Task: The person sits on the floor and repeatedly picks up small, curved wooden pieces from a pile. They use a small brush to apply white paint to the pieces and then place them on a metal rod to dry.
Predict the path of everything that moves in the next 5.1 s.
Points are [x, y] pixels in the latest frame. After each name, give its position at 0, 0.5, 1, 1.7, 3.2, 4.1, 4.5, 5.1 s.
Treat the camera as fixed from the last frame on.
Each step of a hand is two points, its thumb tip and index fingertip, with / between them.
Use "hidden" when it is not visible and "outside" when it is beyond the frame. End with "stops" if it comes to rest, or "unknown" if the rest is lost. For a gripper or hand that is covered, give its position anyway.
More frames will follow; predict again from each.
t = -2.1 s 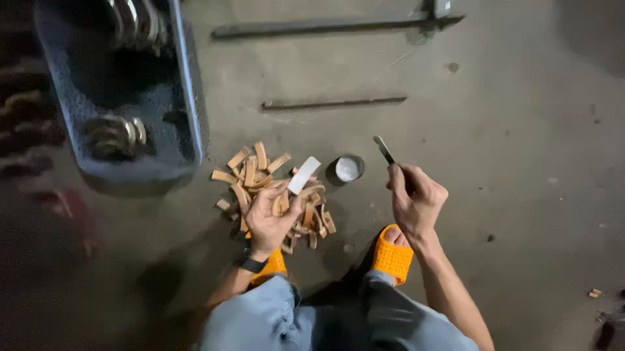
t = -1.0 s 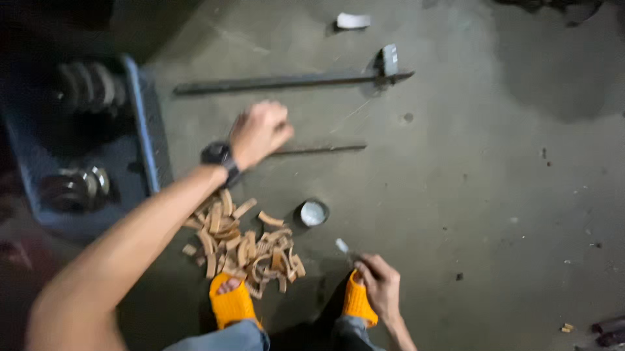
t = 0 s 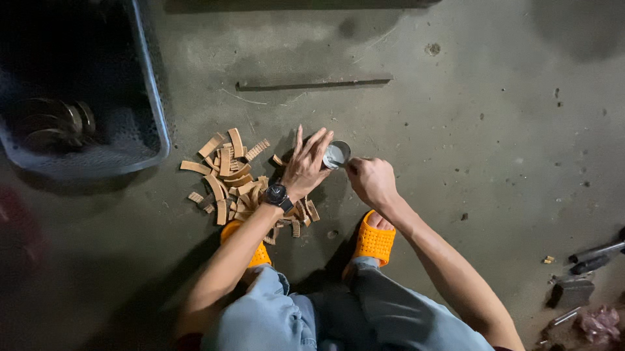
thin metal spatula: [344, 165] [344, 170] [342, 169] [374, 188] [341, 240] [360, 215] [366, 211] [395, 161]
curved metal brake shoe: hidden hidden hidden [263, 187] [317, 211] [334, 226] [338, 230] [333, 217]
left hand: [330, 164]/[332, 130] [299, 177]/[292, 160] [162, 108]/[149, 112] [281, 221]/[280, 225] [323, 252]/[315, 243] [326, 259]/[322, 248] [326, 263]/[324, 252] [334, 253]/[326, 249]
right hand: [350, 168]/[351, 171] [351, 181]/[353, 179] [351, 176]/[356, 170] [386, 202]/[381, 209] [361, 244]/[362, 243] [379, 219]/[378, 225] [380, 216]/[383, 229] [400, 174]/[397, 175]

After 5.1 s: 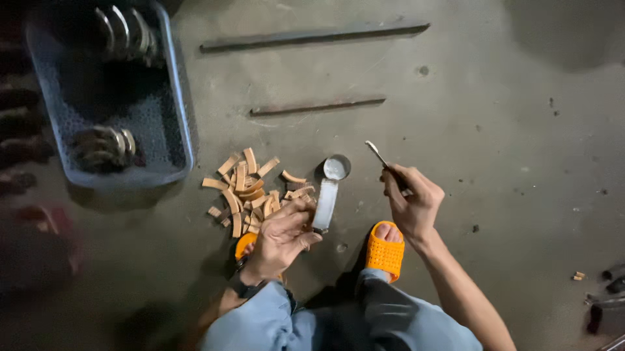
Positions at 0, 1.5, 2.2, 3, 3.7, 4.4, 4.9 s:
thin metal spatula: [382, 159] [391, 205] [381, 172] [347, 190] [337, 202] stops
curved metal brake shoe: [325, 205] [407, 14] hidden hidden hidden hidden hidden
left hand: [326, 236]/[320, 234] [410, 34]/[407, 44] [238, 180]/[236, 180] [253, 202]/[254, 201] [253, 201]/[250, 190] [244, 192]/[240, 188] [235, 216]/[222, 211]
right hand: [388, 170]/[385, 170] [396, 216]/[394, 222] [383, 179]/[389, 179] [349, 200]/[354, 195] [339, 211]/[345, 208] stops

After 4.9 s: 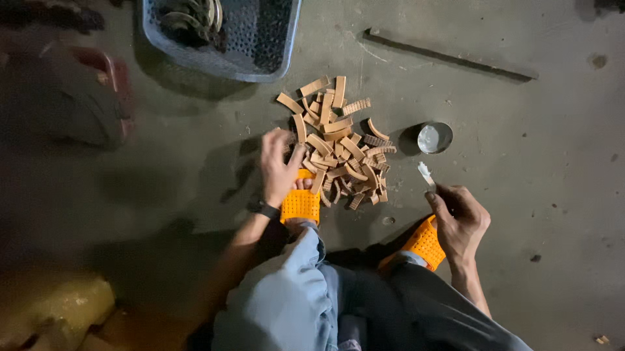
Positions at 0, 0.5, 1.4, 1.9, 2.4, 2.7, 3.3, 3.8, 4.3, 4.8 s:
thin metal spatula: [430, 180] [429, 178] [426, 180] [451, 179] [472, 175] [465, 177] [453, 177] [457, 177] [465, 157] [455, 136]
curved tan lining piece: hidden hidden hidden hidden hidden hidden hidden [327, 158] [411, 126] [429, 126]
left hand: [302, 147]/[291, 136] [312, 133]/[307, 117] [365, 150]/[368, 118] [323, 139]/[321, 132] [313, 126]/[318, 124] [321, 172]/[326, 172] [329, 173]/[330, 173] [328, 170]/[335, 162] [402, 155]/[389, 135] [422, 157]/[408, 140]
right hand: [428, 191]/[434, 192] [427, 191]/[432, 189] [426, 194]/[433, 191] [448, 191]/[453, 191] [467, 183]/[475, 184] [459, 184]/[467, 185] [452, 188]/[459, 187] [464, 186]/[470, 182] [470, 174]/[461, 188] [468, 154]/[458, 163]

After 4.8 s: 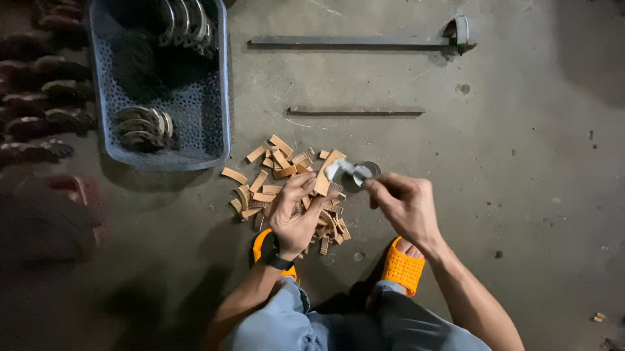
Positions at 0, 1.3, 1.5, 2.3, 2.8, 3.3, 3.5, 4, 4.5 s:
thin metal spatula: [355, 173] [345, 166] [362, 151] [364, 174] [362, 177] [406, 185] [404, 176] [442, 175] [425, 196]
curved tan lining piece: [328, 172] [340, 205] [350, 186] [331, 176] [339, 182] [331, 162] [370, 148] [423, 5] outside
left hand: [332, 195]/[315, 185] [335, 189]/[333, 167] [340, 204]/[331, 187] [329, 201]/[315, 194] [336, 203]/[326, 199] [321, 182]/[310, 170] [361, 168]/[348, 153] [416, 9]/[412, 5] [398, 3]/outside
right hand: [369, 184]/[366, 192] [348, 184]/[348, 180] [364, 169]/[365, 168] [373, 187]/[373, 192] [376, 188]/[372, 196] [413, 199]/[409, 202] [413, 184]/[413, 178] [448, 189]/[447, 185] [434, 208]/[430, 209]

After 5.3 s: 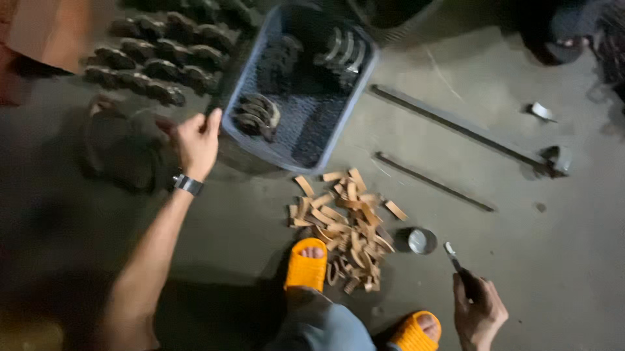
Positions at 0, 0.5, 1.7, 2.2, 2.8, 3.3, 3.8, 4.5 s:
thin metal spatula: [455, 261] [435, 250] [509, 292] [476, 286] [479, 286] [481, 288] [475, 279] [469, 286]
curved metal brake shoe: hidden hidden [467, 251] [472, 260] [476, 264] [477, 270] [462, 253] [466, 254]
left hand: [218, 110]/[205, 139] [290, 76]/[280, 86] [458, 285]/[450, 271] [465, 292]/[453, 282] [468, 295]/[459, 286] [466, 298]/[464, 288] [456, 283]/[446, 275] [460, 284]/[451, 274]
right hand: [460, 275]/[464, 275] [440, 267]/[440, 261] [524, 307]/[512, 313] [489, 297]/[481, 303] [489, 293]/[497, 287] [499, 300]/[495, 308] [493, 296]/[493, 297] [490, 303]/[488, 304]

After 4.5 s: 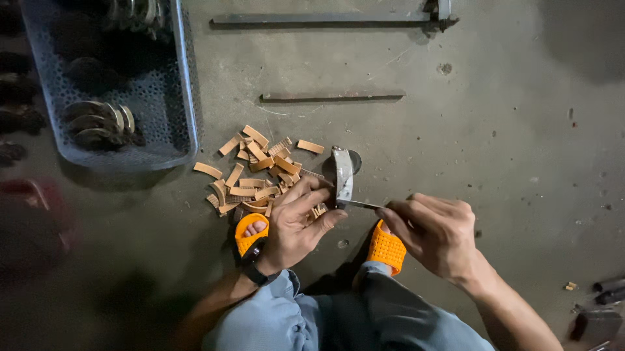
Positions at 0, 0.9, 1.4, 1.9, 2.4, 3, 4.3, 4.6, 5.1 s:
thin metal spatula: [363, 205] [387, 190] [400, 187] [373, 202] [381, 193] [414, 172] [398, 222] [404, 225] [365, 173]
curved metal brake shoe: [343, 175] [362, 196] [362, 194] [349, 179] [357, 192] [366, 199] [430, 5] [430, 18] [430, 18]
left hand: [346, 211]/[337, 204] [345, 221]/[350, 211] [349, 222]/[351, 212] [344, 212]/[341, 204] [344, 218]/[344, 211] [349, 225]/[355, 215] [431, 29]/[423, 39] [419, 63]/[408, 61] [334, 183]/[340, 142]
right hand: [386, 212]/[388, 213] [403, 197]/[406, 208] [409, 194]/[412, 210] [389, 209]/[389, 217] [397, 195]/[397, 204] [417, 182]/[416, 200] [402, 235]/[397, 237] [405, 230]/[403, 230] [376, 179]/[380, 184]

